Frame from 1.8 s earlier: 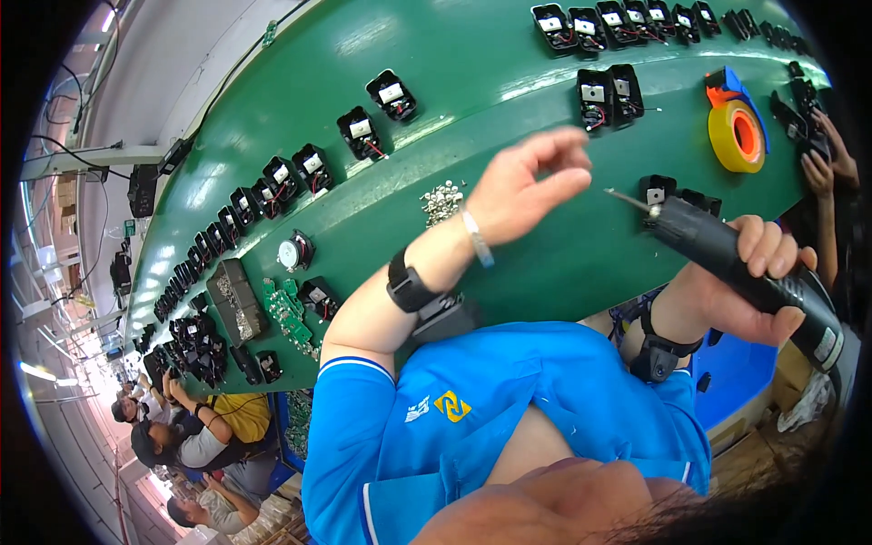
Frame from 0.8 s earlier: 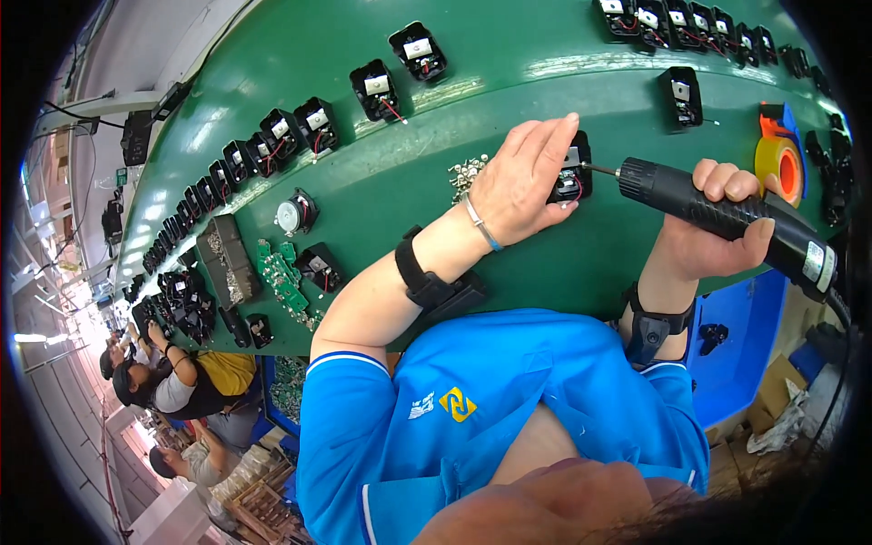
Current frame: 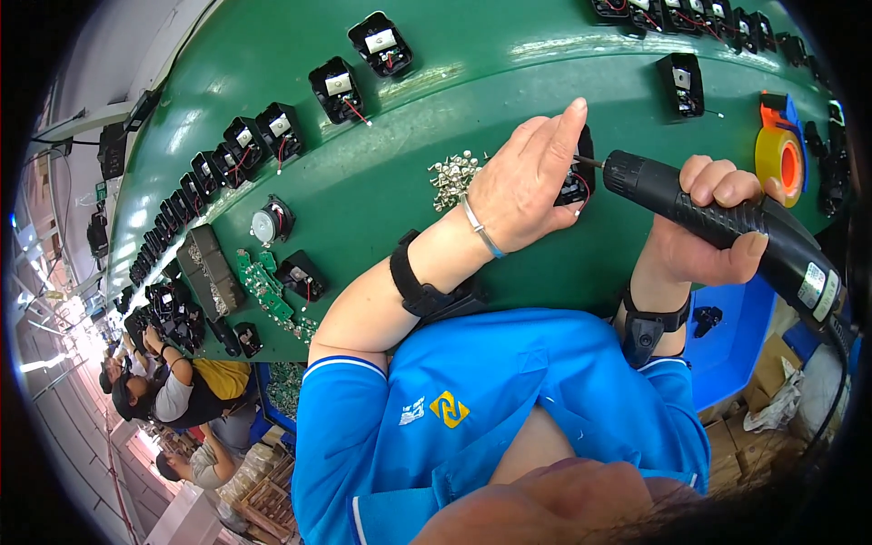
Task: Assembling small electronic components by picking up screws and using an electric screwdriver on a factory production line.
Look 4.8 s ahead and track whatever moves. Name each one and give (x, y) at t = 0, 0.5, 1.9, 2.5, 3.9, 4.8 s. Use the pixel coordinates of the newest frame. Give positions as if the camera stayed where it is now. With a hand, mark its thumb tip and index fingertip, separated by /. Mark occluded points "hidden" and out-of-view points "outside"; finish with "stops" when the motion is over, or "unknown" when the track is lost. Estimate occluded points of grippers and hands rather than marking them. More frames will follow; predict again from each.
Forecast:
black electric screwdriver: (722, 221) (723, 234) (734, 226) (759, 237) (770, 242) (725, 217)
black plastic housing with wires: (576, 170) (583, 175) (426, 11) stops
black plastic housing with wires: (609, 8) (609, 8) (609, 8) (609, 8) (609, 8) (553, 161)
left hand: (570, 201)/(582, 105) (574, 200)/(592, 103) (503, 150)/(499, 131) (558, 160)/(564, 153) (577, 53)/(560, 1) (550, 200)/(554, 98)
right hand: (761, 256)/(775, 180) (749, 274)/(772, 186) (775, 255)/(782, 182) (811, 310)/(831, 217) (813, 305)/(831, 222) (776, 268)/(785, 185)

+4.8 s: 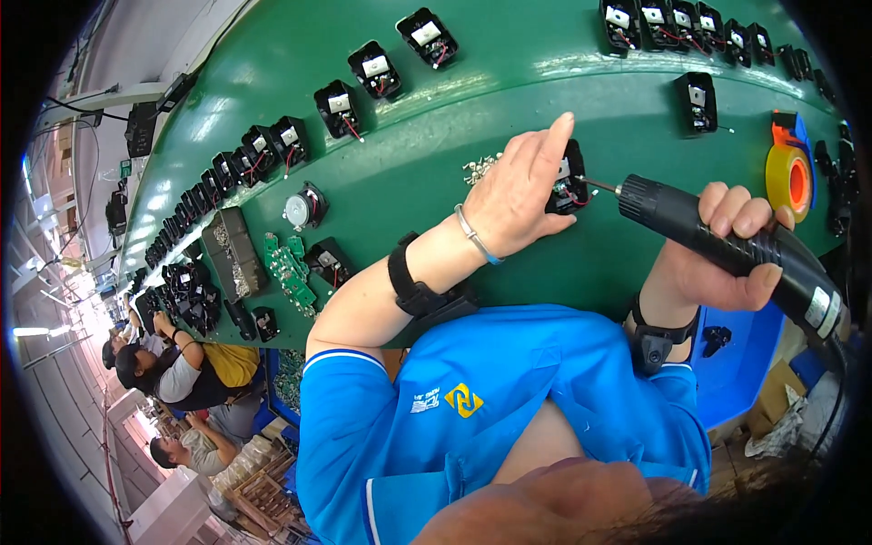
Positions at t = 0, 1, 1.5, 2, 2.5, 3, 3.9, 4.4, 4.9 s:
black electric screwdriver: (729, 243) (714, 232) (703, 227) (735, 252) (732, 258) (744, 249) (750, 206) (747, 80) (702, 38)
black plastic housing with wires: (567, 177) (581, 190) (568, 190) (474, 31) (430, 30) stops
black plastic housing with wires: (620, 23) (620, 23) (620, 23) (620, 23) (620, 23) (620, 23) (620, 23) (586, 30) (563, 35)
left hand: (564, 214)/(573, 116) (571, 213)/(593, 123) (565, 202)/(589, 121) (488, 50)/outside (515, 183)/(512, 178) (546, 174)/(548, 150) (576, 159)/(585, 117) (583, 60)/outside (564, 72)/(563, 14)
right hand: (776, 296)/(790, 214) (740, 263)/(750, 187) (716, 265)/(736, 177) (776, 292)/(789, 220) (762, 288)/(776, 212) (798, 328)/(820, 226) (821, 264)/(826, 163) (791, 84)/(786, 51) (723, 25)/(723, 2)

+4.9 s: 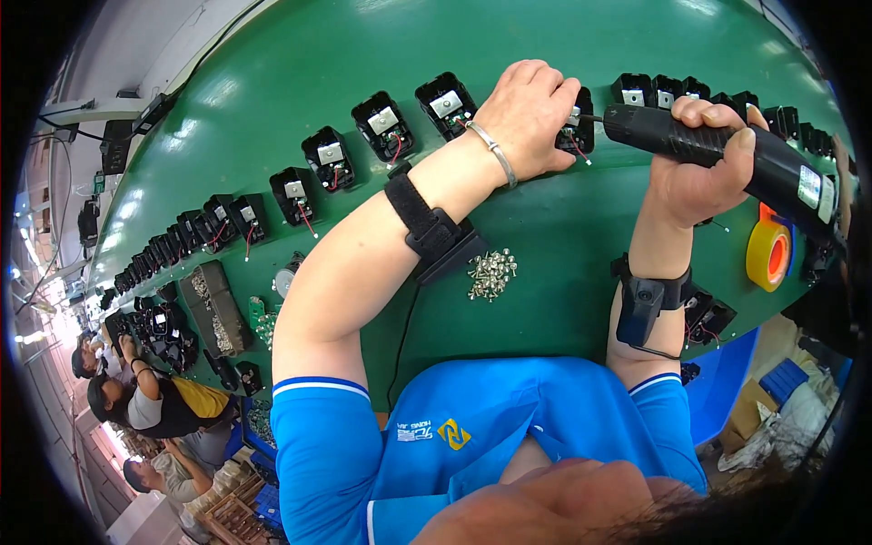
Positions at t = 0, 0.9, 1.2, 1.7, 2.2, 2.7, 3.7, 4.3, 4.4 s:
black electric screwdriver: (722, 147) (701, 146) (686, 147) (670, 127) (701, 258) (704, 275) (715, 262) (732, 287) (733, 287)
black plastic housing with wires: (576, 120) (567, 127) (562, 129) (551, 131) (500, 103) stops
left hand: (566, 150)/(574, 89) (556, 153)/(572, 94) (551, 155)/(565, 99) (543, 155)/(557, 96) (518, 192)/(518, 162) (517, 256)/(515, 256) (532, 235)/(537, 219) (565, 240)/(568, 232) (566, 239)/(569, 233)
right hand: (748, 141)/(750, 107) (719, 134)/(728, 100) (688, 133)/(700, 95) (632, 102)/(656, 68) (729, 269)/(736, 205) (727, 281)/(733, 224) (761, 278)/(762, 216) (777, 326)/(782, 251) (774, 325)/(779, 249)

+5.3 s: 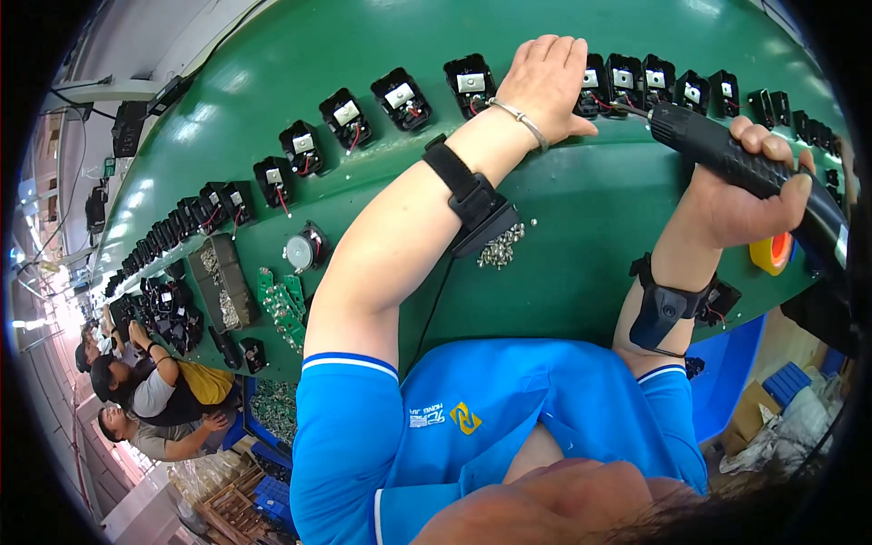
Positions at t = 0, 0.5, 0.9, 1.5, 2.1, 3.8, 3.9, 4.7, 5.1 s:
black electric screwdriver: (749, 166) (706, 112) (692, 107) (673, 102) (630, 85) (664, 228) (663, 229) (692, 225) (730, 254)
black plastic housing with wires: (590, 84) (568, 100) (561, 102) (551, 104) (531, 107) (475, 58) stops
left hand: (591, 118)/(587, 47) (564, 131)/(561, 71) (558, 131)/(561, 67) (546, 134)/(548, 79) (531, 137)/(530, 81) (558, 180)/(565, 185) (559, 179)/(566, 184) (590, 194)/(594, 197) (570, 216)/(571, 175)
right hand: (801, 192)/(802, 156) (733, 97)/(733, 70) (712, 86)/(715, 61) (684, 84)/(691, 52) (585, 69)/(609, 31) (787, 295)/(799, 223) (786, 295)/(799, 223) (798, 286)/(796, 231) (791, 299)/(796, 229)

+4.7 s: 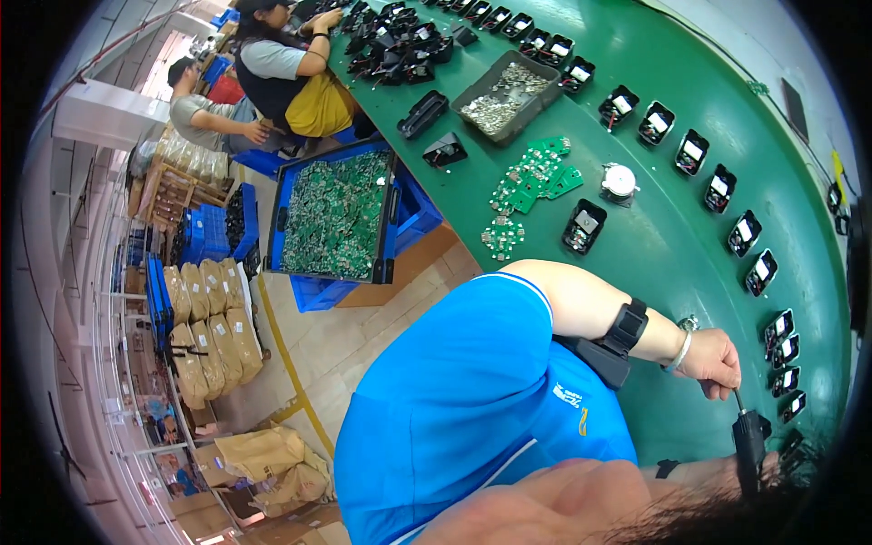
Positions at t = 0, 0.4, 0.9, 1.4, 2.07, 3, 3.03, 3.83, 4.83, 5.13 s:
black electric screwdriver: (749, 447) (752, 473) (793, 446) (810, 407) (810, 401) (812, 386) (813, 384) (751, 488) (760, 497) (760, 502)
black plastic housing with wires: (778, 327) (778, 327) (778, 327) (775, 330) (774, 335) (769, 332) (769, 331) (775, 281) stops
left hand: (734, 384)/(731, 388) (728, 380)/(740, 366) (756, 332)/(797, 306) (756, 336)/(787, 314) (755, 337)/(787, 322) (756, 333)/(785, 319) (756, 330)/(787, 317) (711, 351)/(713, 346) (752, 385)/(745, 393) (750, 392)/(746, 397)

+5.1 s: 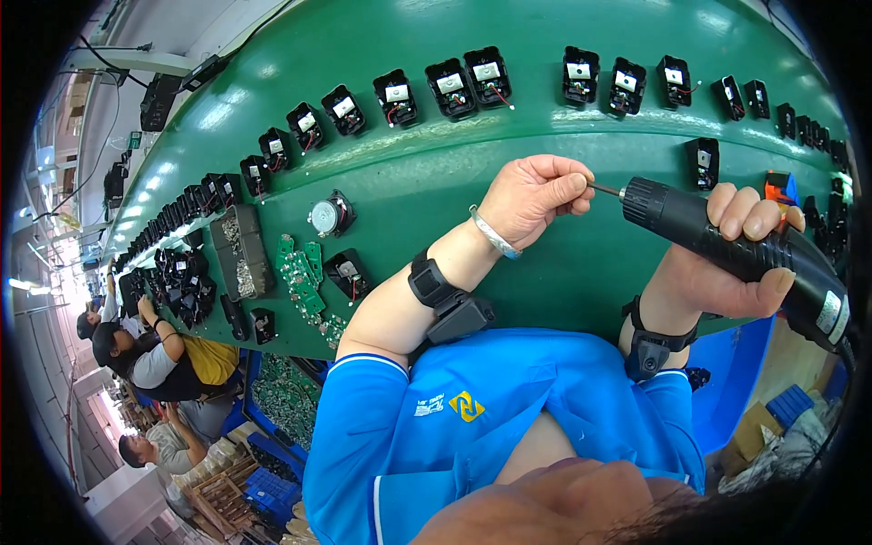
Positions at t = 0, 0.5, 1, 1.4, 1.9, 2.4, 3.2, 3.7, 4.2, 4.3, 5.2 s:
black electric screwdriver: (736, 245) (743, 217) (708, 107) (671, 83) (661, 79) (656, 78) (615, 64) (690, 180) (712, 209) (714, 205) (703, 195)
black plastic housing with wires: (580, 76) (580, 76) (575, 80) (560, 90) (557, 92) (553, 92) (533, 93) (512, 84) stops
left hand: (579, 174)/(587, 178) (592, 163)/(595, 148) (569, 108)/(576, 53) (558, 123)/(560, 69) (554, 119)/(561, 66) (551, 120)/(555, 72) (539, 121)/(543, 69) (544, 183)/(540, 172) (545, 206)/(540, 204) (549, 193)/(541, 190) (552, 178)/(558, 153)
right hand: (782, 299)/(791, 214) (802, 265)/(804, 184) (748, 109)/(746, 78) (697, 65)/(692, 40) (682, 58)/(680, 36) (676, 59)/(673, 34) (594, 53)/(607, 19) (727, 181)/(724, 130) (740, 216)/(743, 159) (752, 220)/(752, 160) (759, 220)/(748, 143)

